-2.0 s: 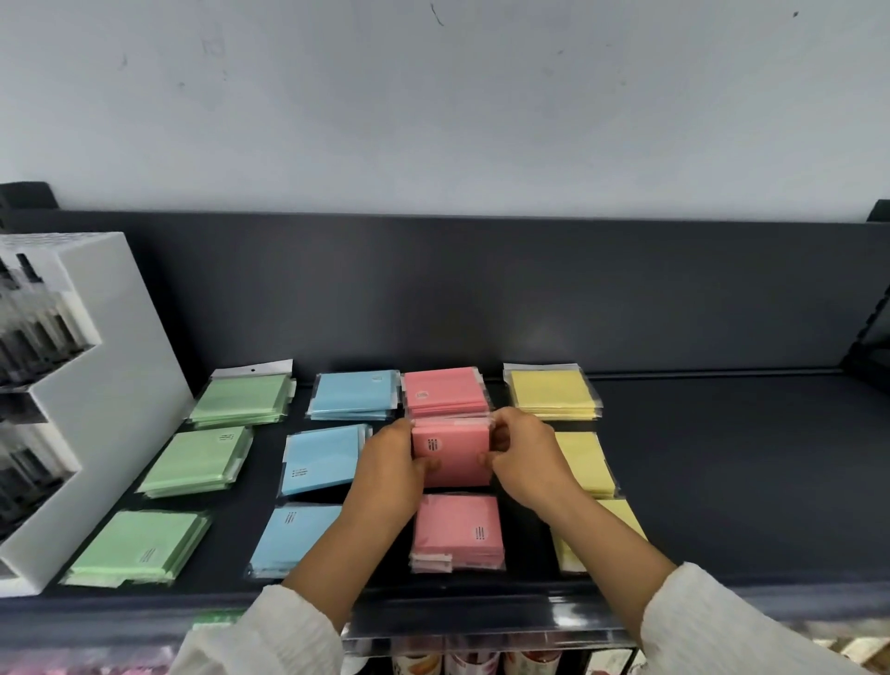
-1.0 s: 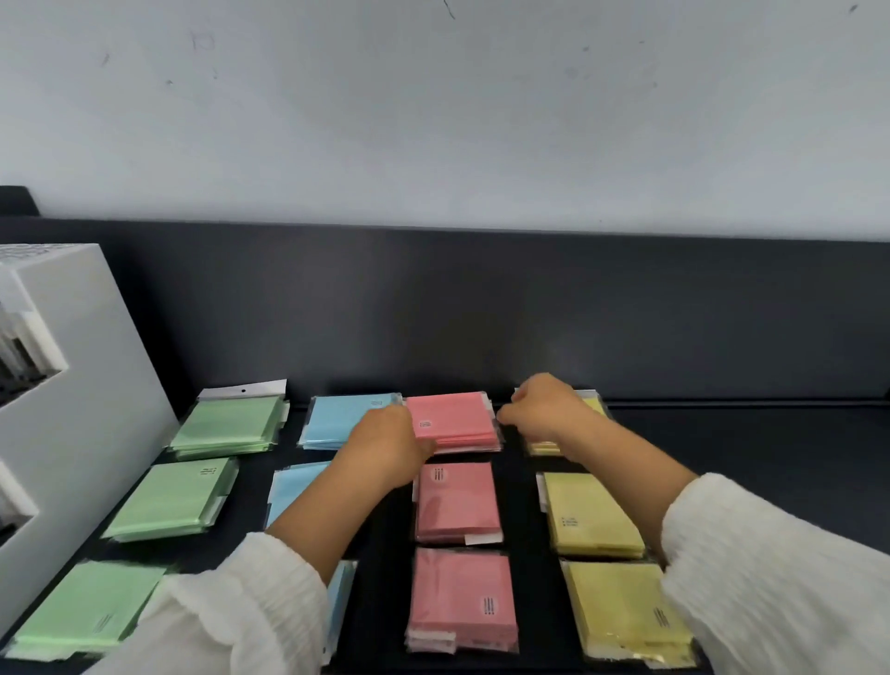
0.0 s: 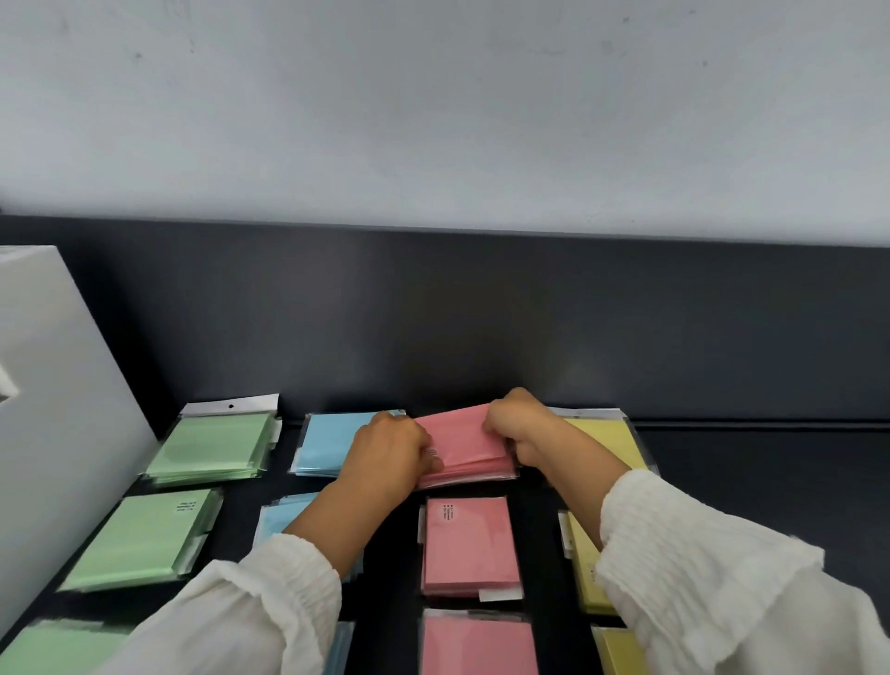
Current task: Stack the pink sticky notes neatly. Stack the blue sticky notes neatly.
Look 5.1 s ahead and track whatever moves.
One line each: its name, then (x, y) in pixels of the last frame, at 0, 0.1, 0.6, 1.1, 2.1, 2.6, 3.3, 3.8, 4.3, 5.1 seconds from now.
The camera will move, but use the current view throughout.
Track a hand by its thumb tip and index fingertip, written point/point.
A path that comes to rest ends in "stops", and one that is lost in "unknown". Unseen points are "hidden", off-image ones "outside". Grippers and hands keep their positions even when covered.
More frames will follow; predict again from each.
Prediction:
pink sticky note stack with white hang tag: (464, 444) (464, 446) (459, 439) (462, 421) (472, 438) (471, 440) (466, 439) (472, 400) (471, 444) (483, 435)
left hand: (441, 447)/(424, 450) (442, 448)/(424, 449) (429, 450)/(415, 459) (435, 436)/(424, 403) (441, 439)/(427, 411) (432, 446)/(418, 377) (427, 440)/(427, 412) (440, 389)/(447, 382) (434, 426)/(432, 440) (282, 489)/(244, 531)
right hand: (489, 421)/(485, 414) (484, 430)/(487, 418) (488, 425)/(484, 388) (506, 422)/(483, 369) (515, 442)/(500, 419) (512, 445)/(509, 384) (512, 454)/(504, 408) (513, 398)/(527, 368) (525, 425)/(513, 430) (419, 473)/(411, 469)

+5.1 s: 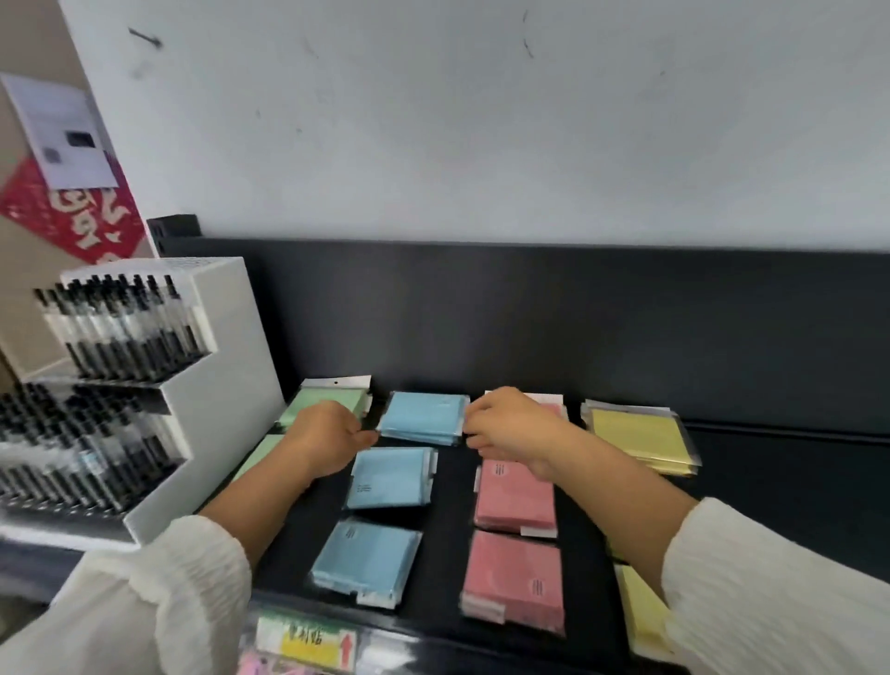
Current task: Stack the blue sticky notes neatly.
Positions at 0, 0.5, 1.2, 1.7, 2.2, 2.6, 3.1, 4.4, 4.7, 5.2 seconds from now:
blue sticky note stack: (391, 476) (399, 477) (397, 450) (402, 467) (399, 466) (403, 461) (408, 473) (394, 472) stops
blue sticky note stack: (366, 561) (366, 561) (366, 561) (366, 561) (366, 561) (366, 561) (366, 561) (377, 550) (371, 525) (369, 542)
left hand: (374, 433)/(347, 459) (383, 466)/(365, 470) (379, 473)/(371, 426) (383, 484)/(375, 443) (388, 481)/(380, 439) (388, 472)/(385, 436) (400, 463)/(385, 467) (344, 584)/(359, 498) (346, 560)/(348, 469) (345, 554)/(344, 501)
right hand: (476, 428)/(470, 430) (417, 465)/(421, 457) (410, 457)/(408, 417) (409, 477)/(414, 438) (416, 471)/(401, 416) (415, 464)/(448, 403) (422, 463)/(439, 469) (368, 591)/(403, 504) (385, 550)/(392, 492) (372, 560)/(389, 497)

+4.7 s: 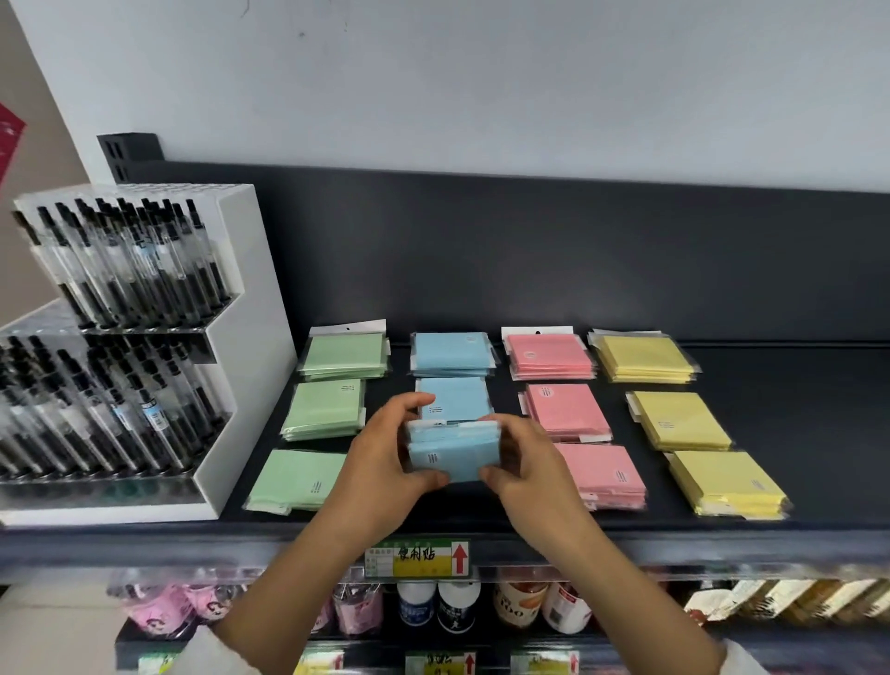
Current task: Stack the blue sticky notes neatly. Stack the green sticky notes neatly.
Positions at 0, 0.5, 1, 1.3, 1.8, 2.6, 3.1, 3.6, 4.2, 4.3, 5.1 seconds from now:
blue sticky note stack: (453, 450) (451, 464) (452, 456) (454, 464) (449, 476) (423, 461) stops
green sticky note stack: (296, 480) (296, 480) (296, 480) (296, 480) (296, 480) (319, 478) (312, 476) (314, 470) (325, 478) (323, 481) (329, 490)
left hand: (447, 480)/(436, 397) (438, 478)/(431, 429) (444, 472)/(434, 428) (451, 468)/(436, 440) (445, 452)/(426, 447) (301, 472)/(271, 429) (290, 488)/(287, 444) (287, 481)/(274, 429) (294, 462)/(284, 452) (291, 461)/(280, 460) (307, 404)/(289, 396)
right hand: (480, 467)/(476, 416) (469, 477)/(470, 421) (474, 455)/(477, 414) (479, 453)/(478, 439) (482, 443)/(490, 400) (308, 486)/(344, 419) (324, 494)/(300, 436) (324, 482)/(318, 448) (324, 445)/(345, 444) (322, 449)/(345, 456) (342, 407)/(347, 403)

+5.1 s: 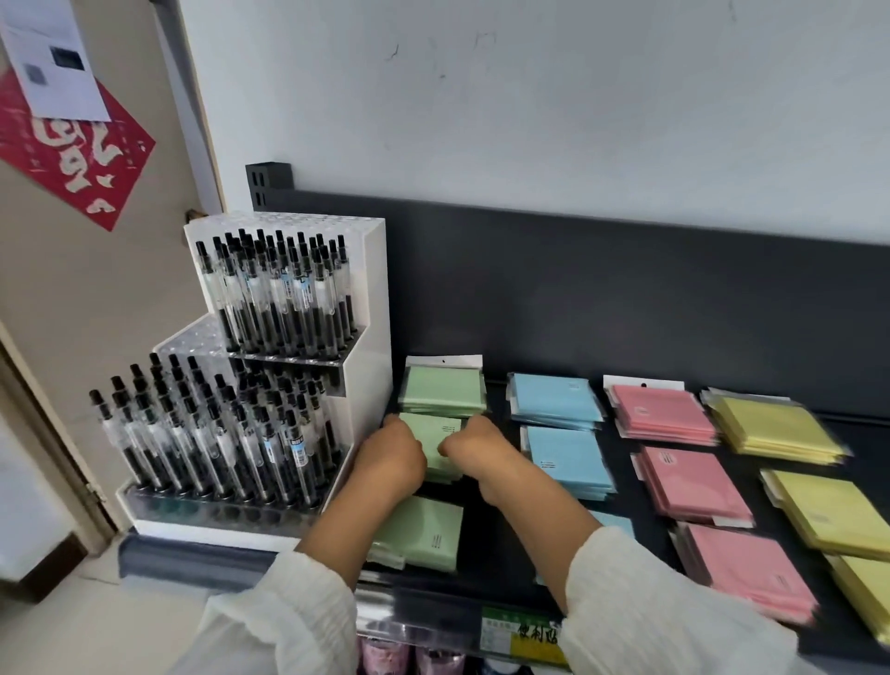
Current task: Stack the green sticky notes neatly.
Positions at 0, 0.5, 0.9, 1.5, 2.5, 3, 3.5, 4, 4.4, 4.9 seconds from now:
green sticky note stack: (432, 444) (435, 431) (436, 436) (441, 454) (449, 421) stops
green sticky note stack with white hang tag: (444, 387) (444, 387) (444, 387) (444, 387) (449, 384) (451, 378) (458, 374) (453, 365) (449, 380) (482, 368)
left hand: (413, 441)/(392, 429) (409, 441)/(409, 397) (406, 445)/(411, 405) (405, 449)/(402, 435) (429, 392)/(403, 373) (427, 390)/(400, 353) (423, 383)/(407, 353) (417, 361)/(399, 352) (418, 381)/(403, 376) (495, 339)/(498, 350)
right hand: (448, 449)/(449, 444) (460, 432)/(456, 402) (460, 435)/(455, 411) (455, 443)/(460, 442) (455, 368)/(458, 369) (468, 392)/(463, 376) (474, 394)/(465, 359) (461, 382)/(464, 372) (466, 385)/(478, 378) (572, 346)/(575, 338)

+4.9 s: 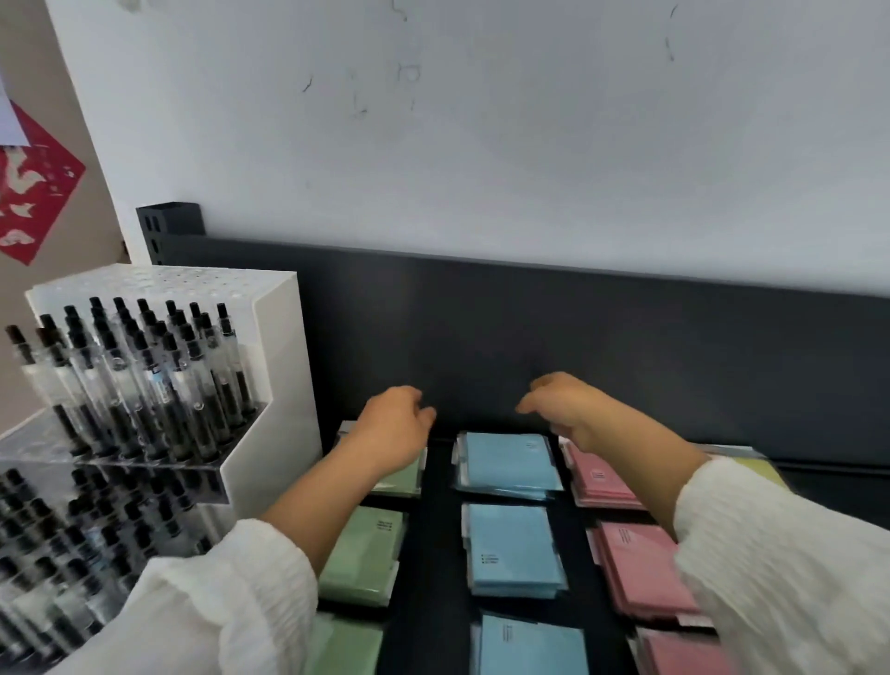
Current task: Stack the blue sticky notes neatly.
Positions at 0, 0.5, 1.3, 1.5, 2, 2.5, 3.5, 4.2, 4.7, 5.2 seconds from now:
left hand: (430, 404)/(434, 416) (500, 452)/(479, 438) (488, 480)/(454, 440) (479, 474)/(452, 430) (474, 456)/(458, 429) (469, 465)/(459, 428) (463, 445)/(455, 453) (474, 429)/(466, 452) (550, 540)/(526, 483) (582, 558)/(509, 459)
right hand: (518, 406)/(523, 393) (518, 441)/(542, 420) (532, 465)/(526, 446) (533, 454)/(525, 435) (544, 456)/(535, 406) (547, 473)/(529, 401) (540, 438)/(534, 442) (564, 429)/(551, 415) (639, 549)/(650, 484) (603, 571)/(684, 487)

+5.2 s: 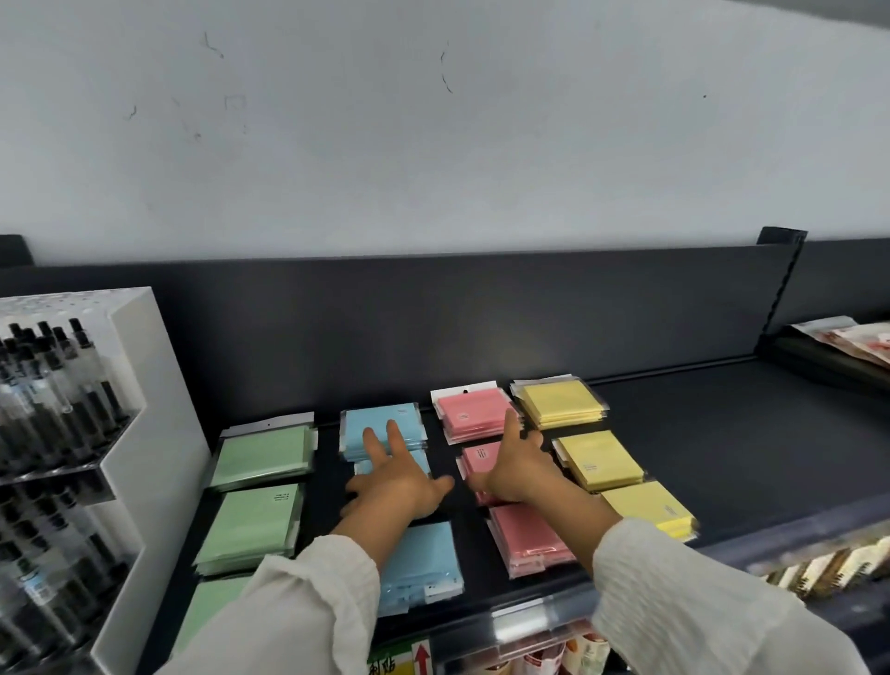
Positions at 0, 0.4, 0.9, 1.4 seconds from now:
left hand: (449, 476)/(384, 418) (447, 496)/(387, 424) (450, 468)/(369, 417) (449, 533)/(366, 476)
right hand: (464, 479)/(514, 405) (460, 492)/(504, 411) (474, 529)/(520, 426) (486, 557)/(525, 450)

